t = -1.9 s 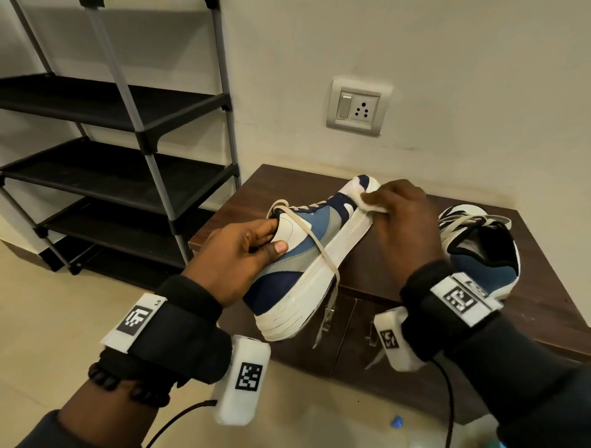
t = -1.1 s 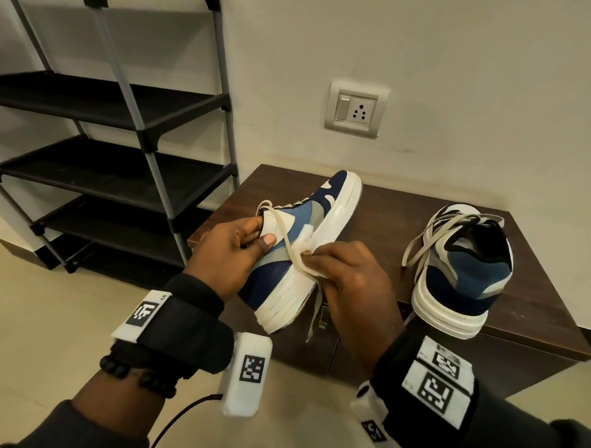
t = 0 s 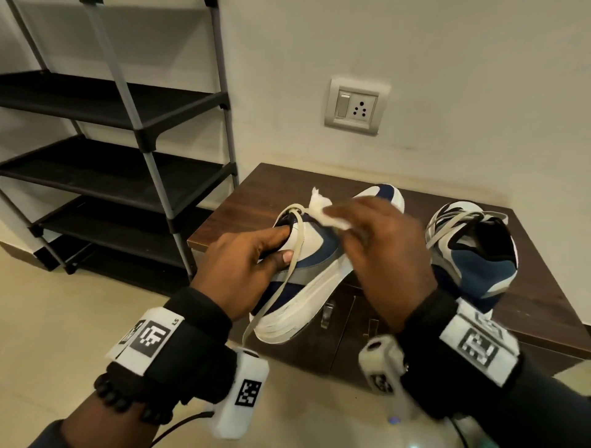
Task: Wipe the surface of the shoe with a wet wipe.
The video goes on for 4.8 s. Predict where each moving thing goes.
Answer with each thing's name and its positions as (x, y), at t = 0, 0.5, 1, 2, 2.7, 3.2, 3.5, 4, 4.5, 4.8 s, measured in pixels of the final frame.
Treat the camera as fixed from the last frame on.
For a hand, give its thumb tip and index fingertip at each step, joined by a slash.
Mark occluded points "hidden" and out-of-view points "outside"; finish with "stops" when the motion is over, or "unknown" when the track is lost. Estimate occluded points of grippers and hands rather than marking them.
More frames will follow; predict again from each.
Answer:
blue and white sneaker: (319, 259) (307, 255) (306, 243) (300, 250) (291, 251) (287, 246) (291, 248) (284, 217) (280, 231) (293, 229)
white wet wipe: (323, 209) (327, 209) (341, 216) (343, 234) (305, 213) (297, 251) (333, 242) (280, 241) (288, 233) (321, 228)
left hand: (292, 253)/(304, 227) (277, 257)/(290, 241) (303, 251)/(292, 239) (294, 225)/(271, 217) (283, 221)/(273, 218) (286, 221)/(271, 216) (287, 227)/(265, 220) (255, 202)/(258, 228) (268, 223)/(269, 223) (286, 271)/(286, 237)
right hand: (347, 227)/(333, 209) (342, 230)/(329, 210) (354, 233)/(343, 214) (348, 241)/(331, 233) (320, 235)/(305, 220) (320, 275)/(302, 263) (344, 268)/(336, 255) (292, 286)/(283, 257) (306, 267)/(293, 244) (334, 238)/(320, 222)

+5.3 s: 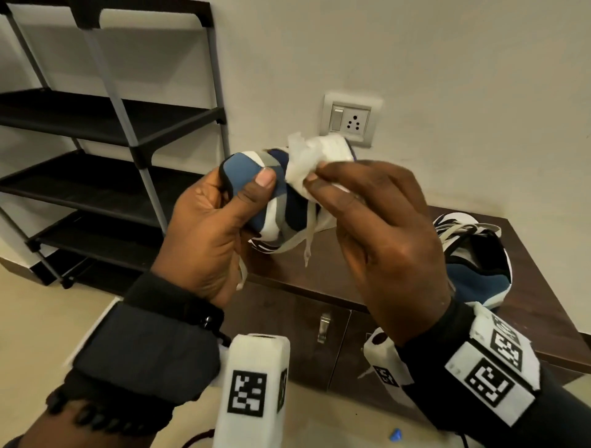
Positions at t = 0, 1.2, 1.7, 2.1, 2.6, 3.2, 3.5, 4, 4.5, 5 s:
blue and white sneaker: (282, 194) (292, 187) (283, 278) (280, 303) (280, 300) (280, 300) (275, 307) (277, 307) (286, 300) (279, 312)
white wet wipe: (305, 164) (319, 79) (293, 196) (299, 225) (302, 226) (295, 230) (253, 256) (255, 266) (269, 253) (256, 294)
left hand: (269, 184)/(271, 162) (223, 141)/(262, 132) (280, 212)/(278, 202) (277, 224)/(278, 248) (258, 221)/(276, 224) (248, 214)/(265, 223) (244, 217)/(270, 222) (251, 216)/(268, 224) (252, 211)/(270, 226) (248, 207)/(263, 224)
right hand: (334, 206)/(324, 178) (364, 123)/(345, 98) (304, 225)/(293, 198) (301, 247)/(297, 231) (306, 230)/(300, 217) (299, 227)/(294, 212) (258, 272)/(249, 257) (275, 286)/(260, 274) (294, 248)/(284, 242) (283, 298)/(268, 284)

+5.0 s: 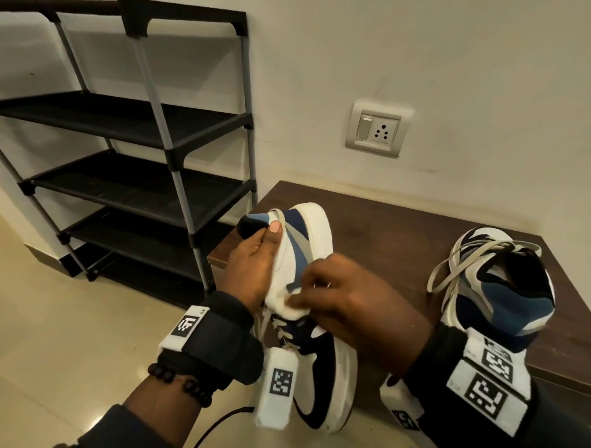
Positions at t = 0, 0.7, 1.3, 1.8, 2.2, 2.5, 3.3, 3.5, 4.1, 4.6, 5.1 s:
blue and white sneaker: (305, 321) (322, 300) (320, 304) (306, 277) (304, 264) (310, 263) (307, 266) (305, 265) (303, 270) (294, 273) (301, 268)
white wet wipe: (284, 302) (329, 301) (322, 300) (348, 312) (357, 271) (361, 246) (347, 251) (359, 248) (343, 232) (312, 228) (357, 234)
left hand: (279, 214)/(291, 231) (286, 215)/(297, 230) (279, 215)/(288, 230) (256, 210)/(267, 232) (245, 213)/(259, 221) (307, 231)/(287, 241) (303, 241)/(277, 239) (303, 241)/(278, 238) (293, 269)/(286, 251) (291, 274)/(280, 254) (296, 254)/(281, 245)
right hand: (311, 309)/(296, 293) (345, 294)/(334, 300) (328, 307)/(325, 291) (362, 314)/(349, 305) (371, 302)/(367, 269) (382, 272)/(371, 244) (367, 267)/(357, 258) (377, 260)/(368, 252) (358, 232)/(346, 214) (306, 230)/(298, 220) (367, 231)/(347, 224)

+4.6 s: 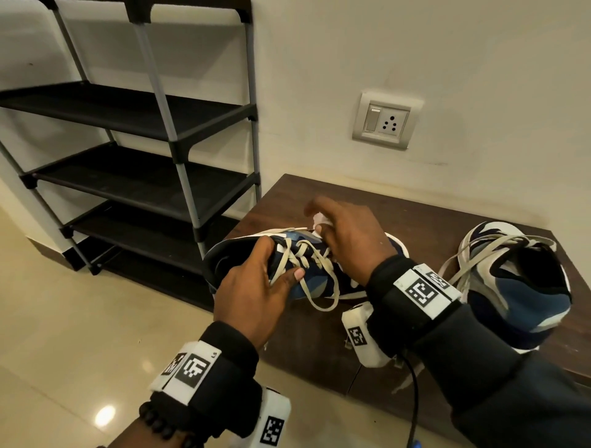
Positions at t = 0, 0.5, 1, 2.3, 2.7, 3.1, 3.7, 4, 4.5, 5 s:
blue and white sneaker: (303, 268) (310, 263) (322, 224) (326, 213) (301, 219) (295, 221) (300, 232) (298, 225) (308, 228) (317, 232)
white wet wipe: (321, 222) (367, 228) (370, 204) (317, 250) (295, 298) (294, 299) (319, 265) (312, 259) (325, 290) (367, 257)
left hand: (300, 269)/(289, 248) (305, 248)/(290, 239) (297, 210)/(293, 223) (296, 219)/(315, 220) (267, 222)/(279, 224) (264, 219)/(275, 222) (294, 220)/(300, 225) (297, 223)/(311, 226) (306, 220)/(314, 236) (340, 247)/(327, 226)
right hand: (315, 224)/(307, 214) (377, 225)/(357, 218) (384, 209)/(374, 189) (321, 259)/(311, 236) (305, 298)/(290, 283) (301, 302)/(285, 283) (328, 261)/(315, 248) (320, 259)/(306, 243) (329, 287)/(320, 269) (368, 265)/(359, 246)

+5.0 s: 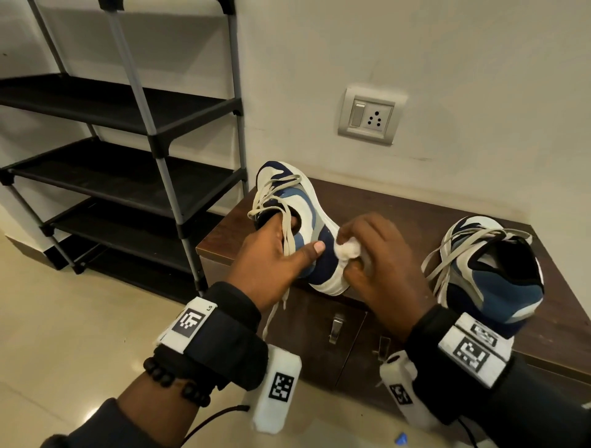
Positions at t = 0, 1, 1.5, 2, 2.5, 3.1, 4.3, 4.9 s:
blue and white sneaker: (297, 226) (306, 248) (296, 256) (306, 255) (360, 210) (364, 204) (347, 239) (347, 239)
white wet wipe: (347, 250) (369, 251) (336, 237) (334, 232) (339, 233) (344, 234) (525, 268) outside
left hand: (320, 241)/(308, 220) (330, 247)/(314, 243) (258, 219)/(244, 203) (293, 251)/(288, 269) (311, 236)/(310, 221) (314, 219)/(318, 215) (531, 342)/(520, 278) (539, 339)/(514, 291)
right hand: (349, 259)/(339, 239) (360, 257)/(366, 233) (333, 245)/(333, 218) (338, 238)/(334, 211) (315, 258)/(304, 245) (353, 226)/(342, 213) (530, 270)/(511, 260) outside

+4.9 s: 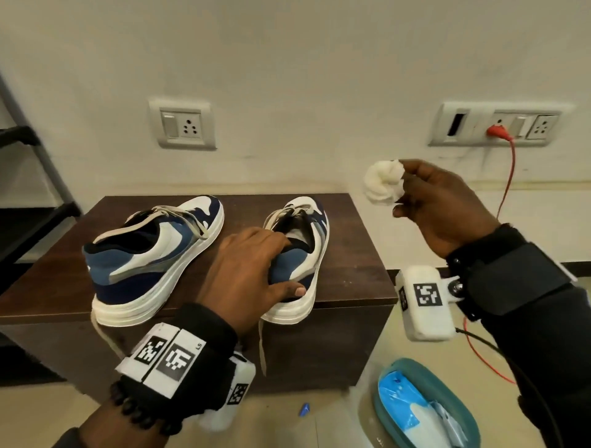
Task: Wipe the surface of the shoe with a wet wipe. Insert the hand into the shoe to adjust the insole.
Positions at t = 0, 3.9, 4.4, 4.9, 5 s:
white wet wipe: (383, 182) (437, 416) (439, 430) (440, 445) (440, 445)
left hand: (310, 290)/(292, 257) (311, 290)/(289, 246) (312, 289)/(288, 246) (311, 293)/(291, 240) (303, 296)/(289, 244)
right hand: (398, 180)/(387, 167) (449, 424)/(440, 412) unknown

